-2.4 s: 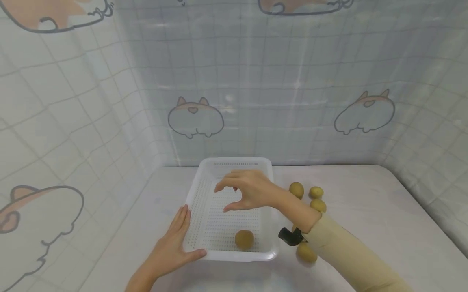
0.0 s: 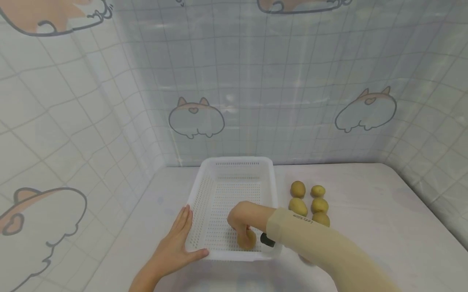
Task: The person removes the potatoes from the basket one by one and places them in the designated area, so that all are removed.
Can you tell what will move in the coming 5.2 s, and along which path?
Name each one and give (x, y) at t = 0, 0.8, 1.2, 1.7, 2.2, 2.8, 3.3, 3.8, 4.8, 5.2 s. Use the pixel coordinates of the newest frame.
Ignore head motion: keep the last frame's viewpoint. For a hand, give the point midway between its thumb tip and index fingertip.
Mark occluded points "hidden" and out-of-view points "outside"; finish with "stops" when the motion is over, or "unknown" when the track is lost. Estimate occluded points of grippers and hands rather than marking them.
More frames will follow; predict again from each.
yellow-brown potato: (247, 239) (220, 206) (216, 186) (223, 180) (233, 177) (255, 175) (268, 175) (289, 177) (320, 185) (331, 193)
right hand: (240, 242) (215, 209) (208, 190) (215, 181) (226, 179) (248, 177) (262, 176) (283, 177) (317, 187) (328, 193)

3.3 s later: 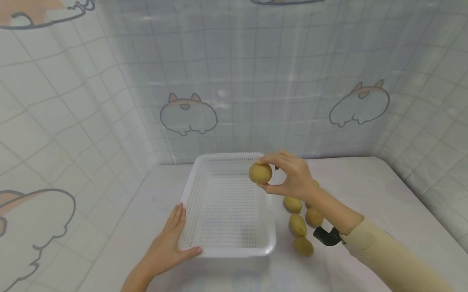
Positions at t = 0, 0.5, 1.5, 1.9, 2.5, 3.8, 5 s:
yellow-brown potato: (260, 173) (281, 174) (313, 182) (323, 189) (331, 199) (324, 235) (320, 237)
right hand: (255, 173) (276, 174) (310, 183) (321, 189) (328, 200) (317, 239) (315, 235)

